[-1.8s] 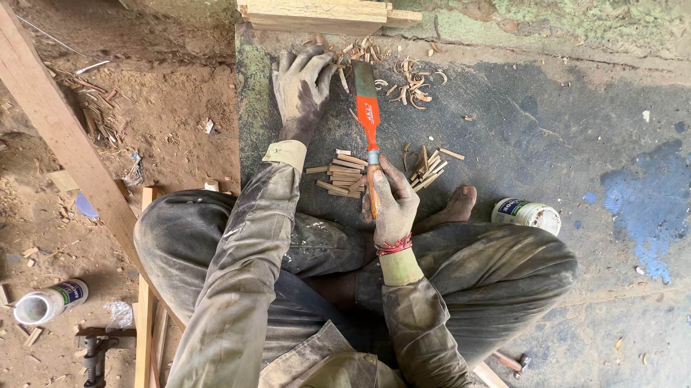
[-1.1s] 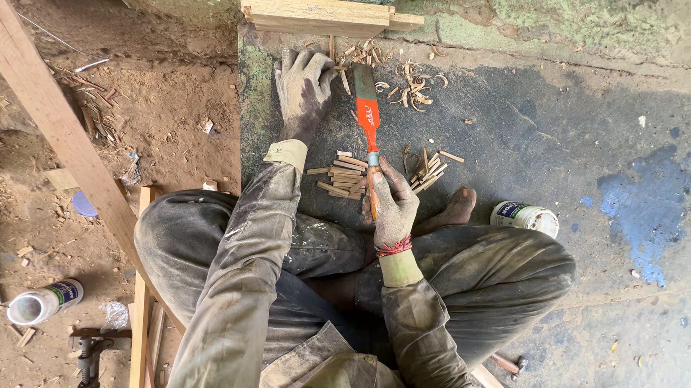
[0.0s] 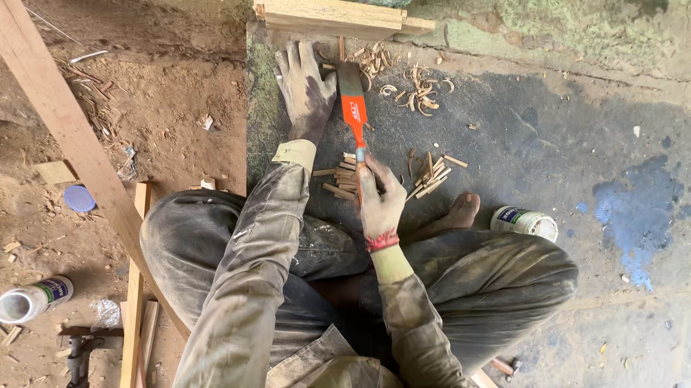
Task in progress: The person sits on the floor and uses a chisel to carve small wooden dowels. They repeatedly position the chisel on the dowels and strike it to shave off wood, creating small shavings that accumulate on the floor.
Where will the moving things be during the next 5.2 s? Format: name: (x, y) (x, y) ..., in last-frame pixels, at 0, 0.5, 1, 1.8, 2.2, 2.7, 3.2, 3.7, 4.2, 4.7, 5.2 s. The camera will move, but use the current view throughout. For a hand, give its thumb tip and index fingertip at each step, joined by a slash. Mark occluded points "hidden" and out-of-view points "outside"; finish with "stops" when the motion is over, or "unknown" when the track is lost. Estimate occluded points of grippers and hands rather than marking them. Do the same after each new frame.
orange chisel with wooden handle: (358, 135) (358, 147) (356, 121) (382, 150) (368, 148) (367, 146) (365, 131) (361, 131) (362, 142) (440, 148) (476, 171)
small wooden dowel: (342, 50) (345, 60) (347, 51) (344, 58) (344, 60) (348, 56) (346, 40) (346, 52) (344, 61) (341, 58) (379, 80)
left hand: (336, 71)/(304, 38) (344, 75)/(309, 44) (343, 77)/(307, 48) (346, 81)/(334, 80) (339, 82)/(332, 78) (331, 76)/(325, 71) (332, 79)/(325, 74) (336, 81)/(320, 65) (332, 81)/(325, 76) (337, 69)/(333, 63) (358, 84)/(356, 68)
right hand: (364, 173)/(365, 158) (363, 175)/(367, 161) (361, 154)/(363, 140) (390, 190)/(389, 174) (376, 184)/(376, 169) (373, 179)/(371, 166) (366, 168)/(366, 154) (367, 168)/(370, 155) (368, 164)/(371, 152) (454, 195)/(450, 176) (474, 211)/(471, 193)

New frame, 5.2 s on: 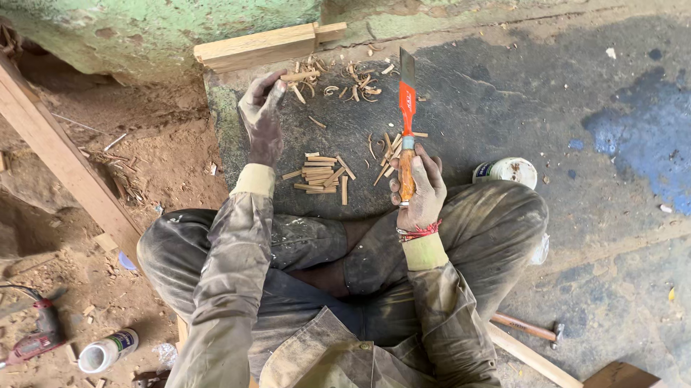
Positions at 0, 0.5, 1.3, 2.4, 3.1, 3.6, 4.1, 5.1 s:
orange chisel with wooden handle: (407, 123) (437, 117) (446, 115) (429, 111) (422, 112) (382, 121) (306, 127) (301, 129)
small wooden dowel: (300, 75) (360, 121) hidden hidden hidden hidden hidden hidden
small wooden dowel: hidden hidden hidden (297, 120) (283, 65) (278, 70) stops
left hand: (281, 83)/(279, 73) (347, 125)/(347, 116) (309, 163)/(306, 159) (293, 122)/(287, 124) (283, 85)/(278, 72) (283, 85)/(269, 86) (279, 85)/(267, 86) (273, 86)/(264, 83)
right hand: (417, 160)/(414, 146) (446, 157)/(445, 140) (454, 158)/(452, 140) (440, 150)/(439, 134) (433, 150)/(432, 136) (394, 159)/(396, 145) (320, 157)/(320, 146) (313, 156)/(315, 146)

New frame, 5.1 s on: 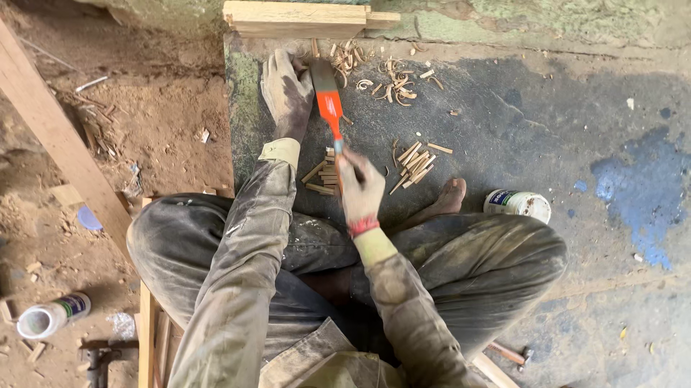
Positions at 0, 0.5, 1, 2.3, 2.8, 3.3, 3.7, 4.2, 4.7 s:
orange chisel with wooden handle: (336, 129) (339, 115) (380, 129) (343, 135) (336, 123) (336, 118) (376, 145) (366, 142) (344, 136)
small wooden dowel: (315, 50) (324, 41) (320, 57) (322, 55) (317, 46) (326, 50) (325, 62) (321, 54) (322, 56)
left hand: (306, 68)/(297, 63) (311, 71)/(301, 68) (315, 70)/(312, 62) (315, 75)/(301, 60) (312, 79)/(286, 55) (316, 86)/(291, 65) (315, 74)/(310, 65) (320, 75)/(317, 67) (316, 76)/(309, 66)
right hand: (344, 162)/(346, 150) (344, 147)/(344, 135) (395, 171)/(388, 154) (354, 169)/(352, 156) (346, 160)/(348, 149) (343, 153)/(345, 143) (386, 185)/(383, 170) (376, 179)/(373, 166) (356, 171)/(353, 158)

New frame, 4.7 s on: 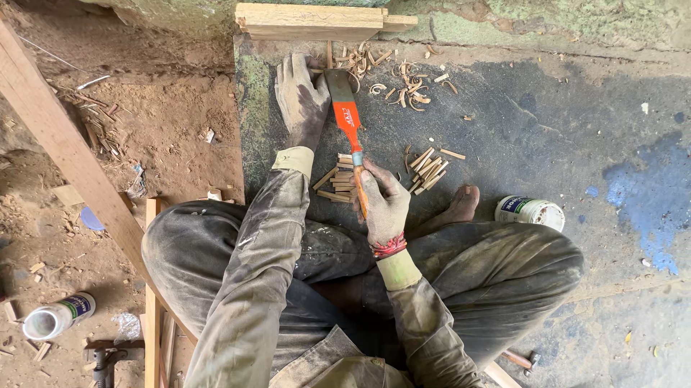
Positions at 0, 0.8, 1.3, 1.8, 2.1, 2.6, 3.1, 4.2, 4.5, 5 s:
orange chisel with wooden handle: (353, 139) (348, 141) (350, 126) (349, 137) (362, 130) (385, 134) (356, 138) (351, 127) (351, 120) (353, 108)
left hand: (322, 76)/(316, 66) (320, 79)/(307, 68) (320, 75)/(303, 57) (319, 78)/(308, 67) (321, 75)/(315, 65) (330, 77)/(329, 69) (325, 75)/(313, 61) (328, 85)/(305, 58) (324, 74)/(302, 50) (325, 73)/(309, 56)
right hand: (365, 175)/(362, 162) (356, 171)/(356, 160) (355, 165)/(356, 154) (358, 163)/(359, 151) (376, 165)/(372, 151) (394, 172)/(392, 157) (365, 177)/(365, 161) (363, 167)/(361, 155) (364, 167)/(362, 154) (360, 153)/(361, 142)

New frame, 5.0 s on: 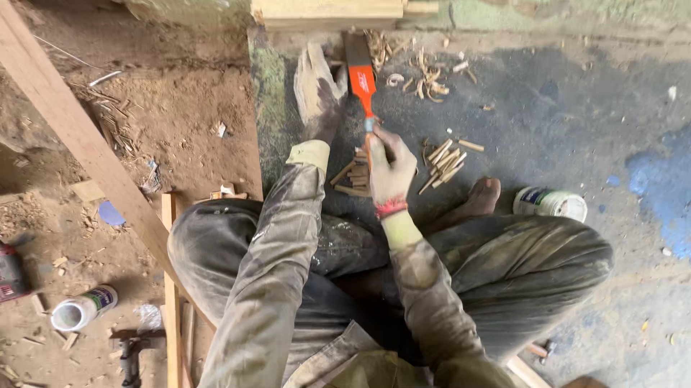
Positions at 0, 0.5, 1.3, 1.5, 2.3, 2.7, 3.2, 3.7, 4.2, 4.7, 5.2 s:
orange chisel with wooden handle: (367, 107) (395, 121) (393, 135) (416, 127) (548, 158) (524, 151) (501, 149) (500, 146) (496, 139) (478, 146) (362, 141)
small wooden dowel: hidden hidden hidden hidden hidden hidden hidden (370, 116) (331, 38) (327, 50) (326, 50)
left hand: (338, 72)/(322, 54) (341, 68)/(321, 49) (333, 60)/(325, 61) (332, 54)/(325, 55) (397, 152)/(397, 145) (354, 147)/(350, 145) (364, 161)/(364, 154) (363, 116)/(355, 121) (337, 46)/(324, 40) (329, 75)/(311, 63) (326, 72)/(308, 63)
right hand: (375, 152)/(375, 140) (414, 162)/(404, 141) (410, 173)/(403, 158) (429, 172)/(424, 154) (544, 204)/(542, 183) (526, 198)/(524, 179) (509, 191)/(506, 171) (508, 190)/(504, 169) (507, 182)/(500, 164) (490, 189)/(486, 171) (372, 182)/(372, 164)

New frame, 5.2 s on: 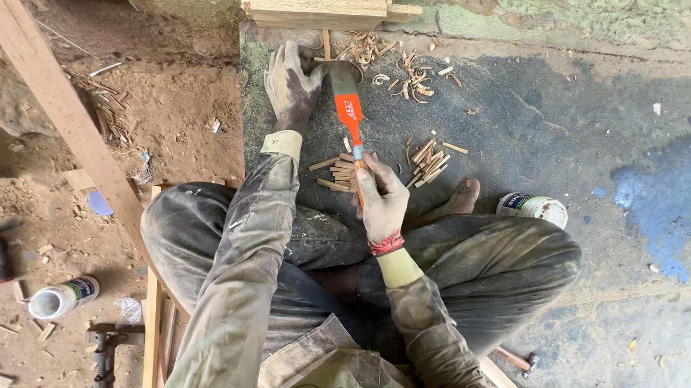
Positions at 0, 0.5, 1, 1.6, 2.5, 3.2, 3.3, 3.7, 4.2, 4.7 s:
orange chisel with wooden handle: (354, 133) (347, 129) (344, 131) (341, 99) (355, 124) (348, 102) (360, 107) (382, 128) (357, 134) (351, 134)
small wooden dowel: (326, 45) (330, 46) (333, 51) (334, 27) (329, 50) stops
left hand: (325, 67)/(308, 57) (322, 68)/(309, 61) (322, 69)/(308, 62) (324, 74)/(308, 65) (329, 69)/(315, 65) (324, 68)/(312, 61) (323, 65)/(316, 56) (328, 69)/(327, 64) (331, 71)/(318, 57) (329, 69)/(317, 57)
right hand: (362, 172)/(363, 156) (353, 165)/(353, 152) (348, 160)/(350, 148) (348, 141)/(351, 131) (363, 163)/(363, 150) (357, 135)/(356, 122) (379, 149)/(374, 133) (392, 167)/(390, 152) (363, 171)/(364, 158) (357, 171)/(356, 161)

